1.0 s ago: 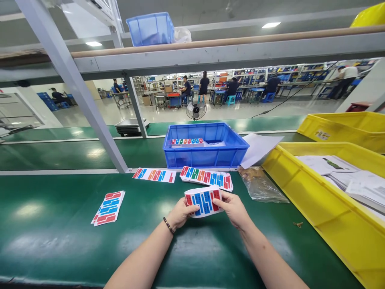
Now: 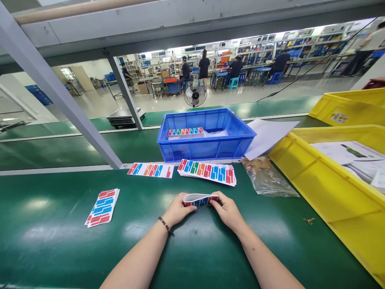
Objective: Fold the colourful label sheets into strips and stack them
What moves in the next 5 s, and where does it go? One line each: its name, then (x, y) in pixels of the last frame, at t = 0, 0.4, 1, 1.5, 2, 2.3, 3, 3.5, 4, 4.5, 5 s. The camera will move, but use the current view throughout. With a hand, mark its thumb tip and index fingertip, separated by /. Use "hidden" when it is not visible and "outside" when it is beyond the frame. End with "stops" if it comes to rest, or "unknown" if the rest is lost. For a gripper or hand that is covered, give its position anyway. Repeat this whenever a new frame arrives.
stack of red and blue label sheets: (200, 200) (201, 201) (200, 202) (205, 193) (201, 198) (199, 211) (206, 225) (205, 227) (204, 232) (203, 240) (203, 246)
left hand: (196, 207)/(195, 200) (196, 207)/(196, 204) (191, 198)/(192, 199) (199, 184)/(200, 182) (198, 185)/(198, 184) (202, 200)/(203, 199) (210, 215)/(208, 222) (211, 217)/(209, 224) (209, 218)/(205, 229) (210, 224)/(207, 235) (212, 227)/(210, 236)
right hand: (211, 200)/(210, 201) (211, 201)/(210, 203) (209, 203)/(213, 201) (212, 198)/(216, 197) (204, 208)/(205, 204) (200, 225)/(197, 213) (212, 208)/(209, 210) (210, 209)/(206, 215) (207, 210)/(205, 217) (205, 213)/(202, 223) (205, 212)/(205, 223)

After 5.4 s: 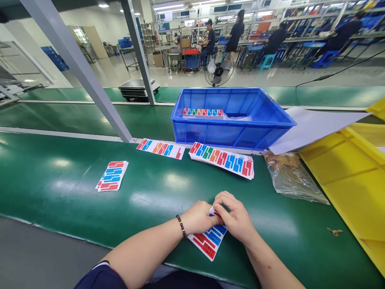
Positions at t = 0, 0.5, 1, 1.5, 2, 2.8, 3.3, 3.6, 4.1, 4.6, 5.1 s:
stack of red and blue label sheets: (210, 236) (213, 213) (219, 217) (214, 194) (216, 189) (216, 200) (218, 211) (215, 195) (215, 214) (213, 191) (215, 178)
left hand: (222, 219)/(216, 226) (222, 203)/(220, 204) (214, 196)/(213, 208) (203, 184)/(204, 192) (203, 189)/(205, 188) (205, 198)/(206, 196) (206, 204)/(211, 203) (206, 195)/(210, 193) (205, 200)/(212, 201) (202, 190)/(207, 189) (200, 174)/(202, 173)
right hand: (214, 203)/(214, 212) (226, 193)/(221, 199) (226, 195)/(224, 205) (228, 194)/(227, 186) (229, 191)/(230, 179) (231, 199)/(226, 202) (235, 212)/(227, 210) (226, 197)/(224, 199) (233, 207)/(225, 200) (223, 195)/(221, 187) (223, 187)/(222, 182)

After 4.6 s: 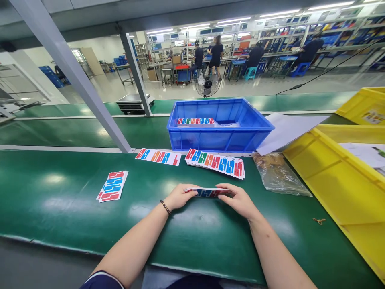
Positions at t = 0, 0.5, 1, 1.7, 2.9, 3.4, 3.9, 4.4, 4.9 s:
stack of red and blue label sheets: (209, 193) (209, 179) (209, 201) (212, 211) (208, 222) (206, 208) (205, 196) (214, 200) (212, 207)
left hand: (199, 192)/(203, 191) (195, 177)/(197, 176) (211, 192)/(213, 194) (212, 204)/(212, 215) (212, 212)/(209, 222) unknown
right hand: (218, 195)/(216, 188) (216, 187)/(216, 183) (219, 189)/(214, 184) (220, 188)/(220, 197) (212, 194)/(213, 203) unknown

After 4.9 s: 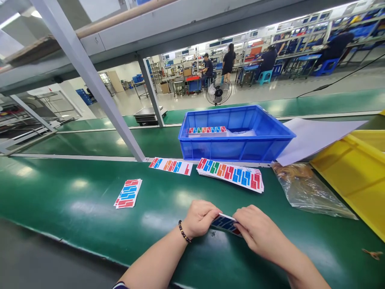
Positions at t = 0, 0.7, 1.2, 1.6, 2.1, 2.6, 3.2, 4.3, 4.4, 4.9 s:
stack of red and blue label sheets: (226, 224) (211, 199) stops
left hand: (218, 211)/(224, 219) (205, 203)/(203, 202) (203, 201)/(201, 202) (202, 201)/(202, 201) (203, 202)/(204, 200) (203, 202)/(207, 197) (204, 204)/(207, 201) (203, 202)/(207, 200) stops
right hand: (238, 220)/(241, 233) (243, 201)/(241, 195) (239, 201)/(237, 203) (237, 201)/(235, 207) (262, 190)/(263, 193) (237, 206)/(237, 204) (245, 194)/(243, 196) (242, 194)/(239, 196) (241, 197)/(238, 195) (272, 188)/(274, 191)

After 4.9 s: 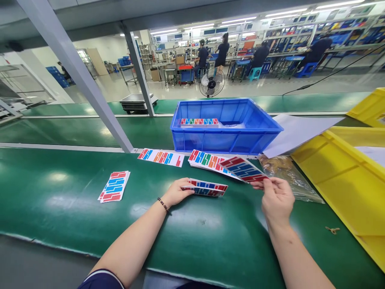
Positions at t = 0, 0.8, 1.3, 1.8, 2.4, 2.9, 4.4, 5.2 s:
right hand: (261, 178)/(262, 180) (228, 193)/(226, 196) (270, 177)/(271, 181) (236, 186)/(237, 192) (231, 187)/(229, 191) (229, 188)/(225, 190) (249, 182)/(250, 185) (225, 197)/(226, 193)

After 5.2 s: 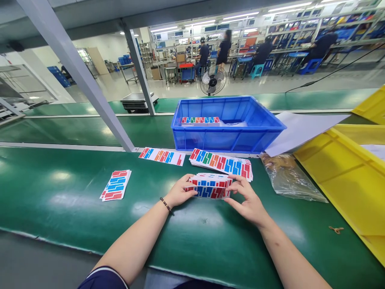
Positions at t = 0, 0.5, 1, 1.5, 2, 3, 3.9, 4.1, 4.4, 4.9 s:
left hand: (198, 192)/(201, 191) (199, 195)/(203, 194) (197, 192)/(202, 190) (199, 195)/(201, 194) (199, 193)/(202, 194) (198, 199)/(198, 179) (199, 200)/(196, 176) (197, 202)/(198, 181) (198, 198)/(197, 177) (199, 200)/(199, 177)
right hand: (227, 196)/(227, 192) (226, 196)/(225, 179) (236, 189)/(235, 192) (234, 185)/(233, 188) (266, 177)/(268, 180) (221, 194)/(222, 181) (222, 196)/(221, 181) (223, 197)/(221, 185) (220, 196)/(219, 188) (223, 197)/(220, 185)

